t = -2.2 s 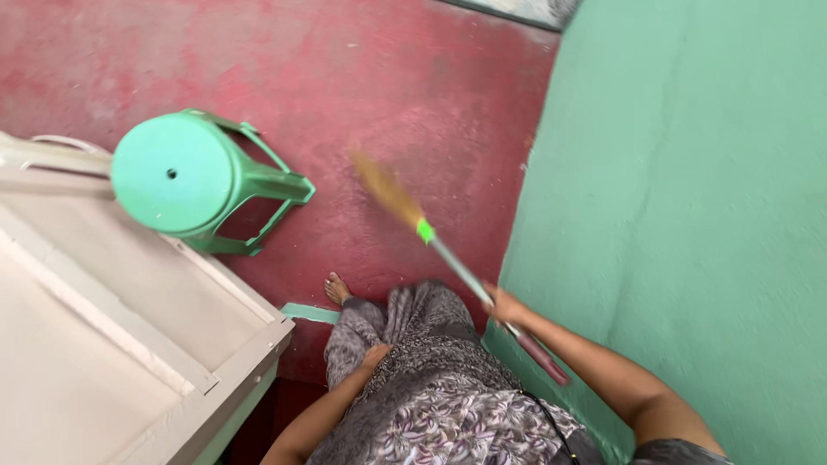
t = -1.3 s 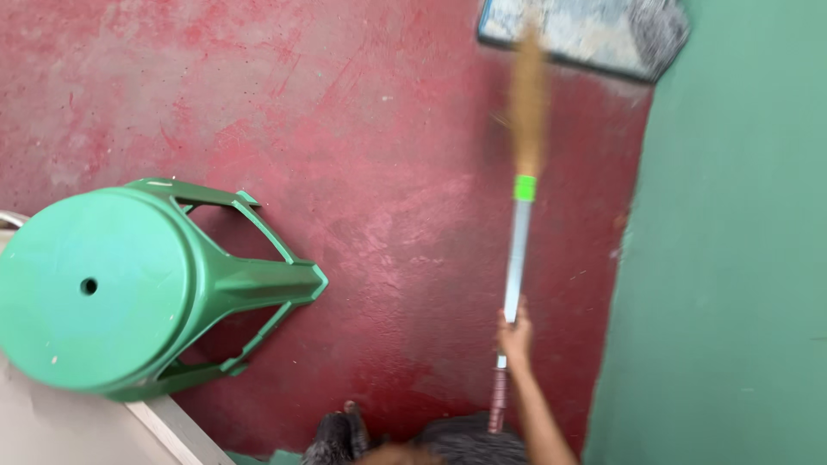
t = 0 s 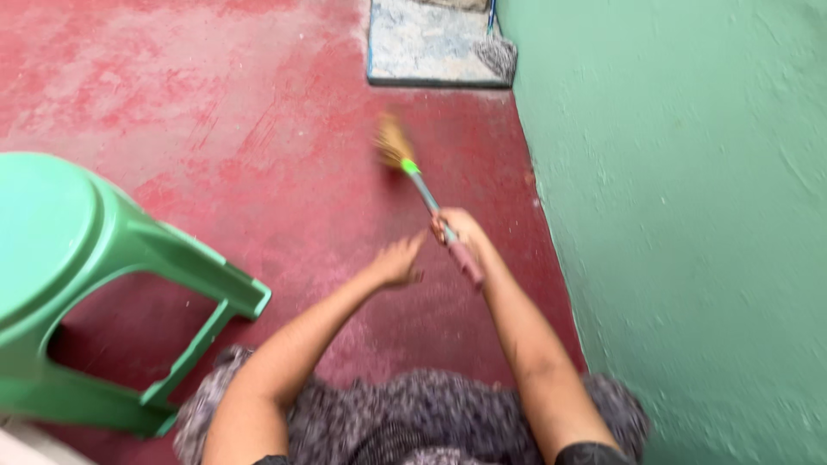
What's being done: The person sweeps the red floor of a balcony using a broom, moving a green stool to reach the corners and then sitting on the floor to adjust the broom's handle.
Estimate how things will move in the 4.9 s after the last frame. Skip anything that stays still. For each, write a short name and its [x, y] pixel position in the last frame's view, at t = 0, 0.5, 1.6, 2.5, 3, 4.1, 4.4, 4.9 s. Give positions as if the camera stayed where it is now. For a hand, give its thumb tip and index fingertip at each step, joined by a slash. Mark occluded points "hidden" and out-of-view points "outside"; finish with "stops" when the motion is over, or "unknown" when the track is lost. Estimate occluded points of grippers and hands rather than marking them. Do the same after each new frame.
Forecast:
grass broom with grey handle: [419, 183] [440, 166] [403, 120] [399, 136] [397, 134] [399, 132] [394, 140] [399, 140]
left hand: [420, 279]/[420, 235] [446, 265]/[446, 201] [407, 83]/[413, 91] [389, 83]/[384, 106] [386, 78]/[377, 101] [381, 75]/[383, 103] [406, 111]/[384, 129] [409, 104]/[386, 117]
right hand: [433, 209]/[434, 217] [450, 173]/[438, 181] [388, 119]/[391, 132] [389, 138]/[402, 150] [382, 134]/[390, 145] [385, 131]/[391, 144] [379, 141]/[384, 138] [388, 137]/[390, 138]

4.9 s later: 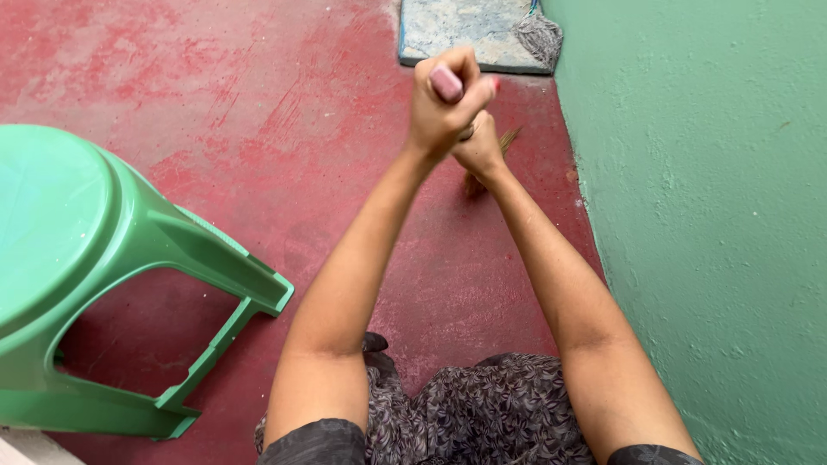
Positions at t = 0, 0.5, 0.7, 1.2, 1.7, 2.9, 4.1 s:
grass broom with grey handle: [465, 130] [464, 136] [463, 125] [459, 129] [459, 120] [498, 98] [472, 107]
left hand: [496, 88]/[465, 104] [499, 100]/[467, 111] [483, 72]/[472, 98] [484, 84]/[465, 105] [477, 76]/[461, 85] [546, 243]/[518, 147] [536, 249]/[514, 157]
right hand: [443, 126]/[445, 127] [442, 126]/[444, 108] [440, 122]/[443, 123] [437, 131]/[440, 135] [437, 121]/[441, 134] [474, 85]/[477, 97] [450, 101]/[452, 102]

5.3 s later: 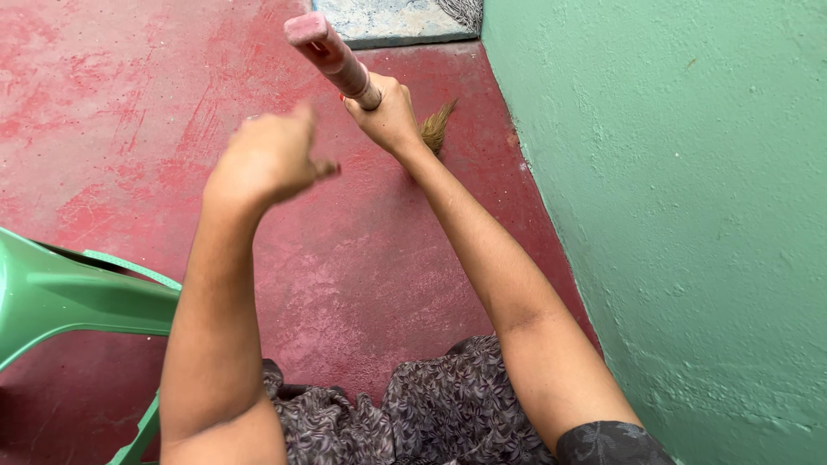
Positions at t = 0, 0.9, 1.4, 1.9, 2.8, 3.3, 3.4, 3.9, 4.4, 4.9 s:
grass broom with grey handle: [370, 98] [393, 115] [499, 143] [440, 117] [450, 106] [399, 139] [374, 138] [467, 158] [347, 136] [463, 187]
left hand: [337, 171]/[319, 129] [414, 131]/[403, 74] [386, 172]/[406, 146] [348, 196]/[349, 188] [267, 223]/[271, 219] [268, 221]/[274, 215] [272, 220]/[276, 214] [254, 214]/[253, 214] [259, 211]/[260, 215] [269, 214]/[266, 235]
right hand: [349, 99]/[348, 92] [382, 80]/[369, 85] [480, 155]/[487, 150] [478, 185]/[478, 162] [471, 169]/[478, 159] [422, 190]/[429, 186] [411, 186]/[416, 183] [454, 191]/[458, 190] [388, 184]/[387, 181] [449, 247]/[453, 245]

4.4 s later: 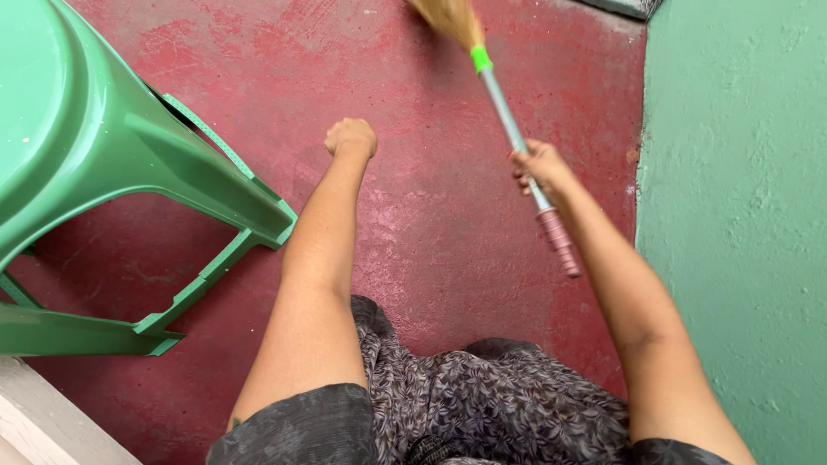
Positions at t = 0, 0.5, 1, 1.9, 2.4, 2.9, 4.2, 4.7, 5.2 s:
grass broom with grey handle: [491, 84] [574, 189] [508, 100] [515, 75] [619, 233] [604, 183] [626, 284] [601, 336] [579, 279]
left hand: [358, 126]/[354, 128] [362, 131]/[350, 152] [389, 165]/[384, 163] [366, 158]/[371, 156] [339, 167]/[340, 165] [553, 241]/[550, 224] [547, 132]/[522, 143] [610, 137]/[599, 151] [541, 134]/[527, 148]
right hand: [511, 158]/[508, 152] [527, 243]/[530, 243] [523, 191]/[525, 182] [521, 166]/[528, 138] [593, 292]/[614, 274] [575, 283]/[586, 254] [587, 275]/[648, 281] [580, 363]/[619, 354] [568, 309]/[603, 291]

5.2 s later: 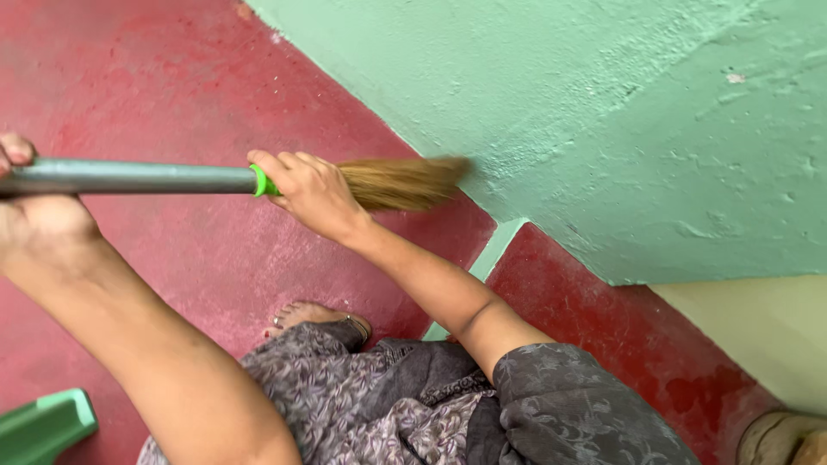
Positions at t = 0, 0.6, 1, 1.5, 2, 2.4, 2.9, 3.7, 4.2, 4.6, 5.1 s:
grass broom with grey handle: [233, 181] [275, 192] [258, 186] [250, 191] [223, 183] [213, 231] [92, 245] [246, 211] [306, 197] [260, 237] [189, 195]
left hand: outside [21, 100]/[45, 132] [12, 119]/[21, 153] [5, 134]/[7, 162] [26, 148]/[21, 171] outside outside outside [110, 140]/[95, 154] [28, 184]/[26, 205] outside
right hand: [277, 198]/[264, 163] [317, 202]/[314, 180] [298, 202]/[289, 172] [284, 196]/[276, 169] [255, 188]/[247, 160] [260, 239]/[243, 210] [124, 247]/[101, 219] [301, 220]/[279, 187] [348, 213]/[332, 185] [304, 251]/[287, 220] [224, 182]/[213, 165]

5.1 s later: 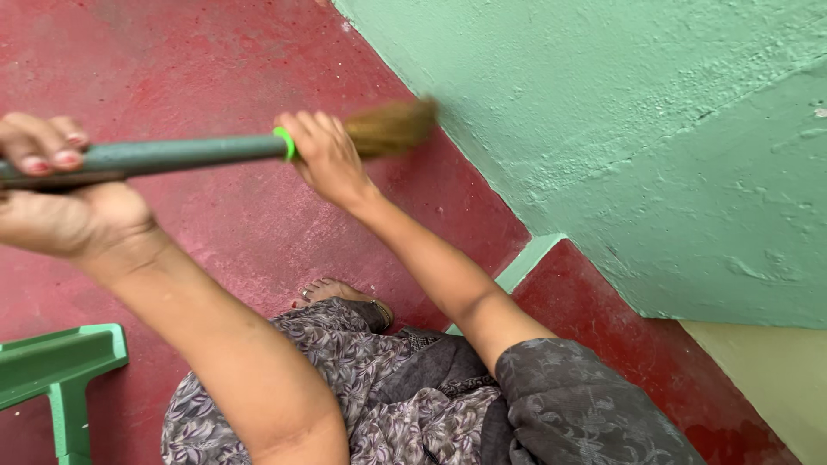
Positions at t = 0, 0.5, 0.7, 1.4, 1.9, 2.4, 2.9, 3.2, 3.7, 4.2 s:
grass broom with grey handle: [255, 147] [190, 180] [218, 165] [198, 123] [141, 170] [324, 169] [282, 177] [221, 154] [216, 241] [324, 166]
left hand: outside/[22, 176] outside outside outside outside [190, 78]/[176, 92] [66, 102]/[58, 124] [7, 119]/outside outside [147, 70]/[139, 97]
right hand: [283, 143]/[277, 125] [220, 184]/[208, 158] [262, 169]/[245, 146] [236, 119]/[230, 100] [176, 162]/[169, 149] [352, 198]/[357, 176] [321, 189]/[314, 169] [253, 157]/[248, 142] [262, 255]/[254, 237] [359, 185]/[357, 161]

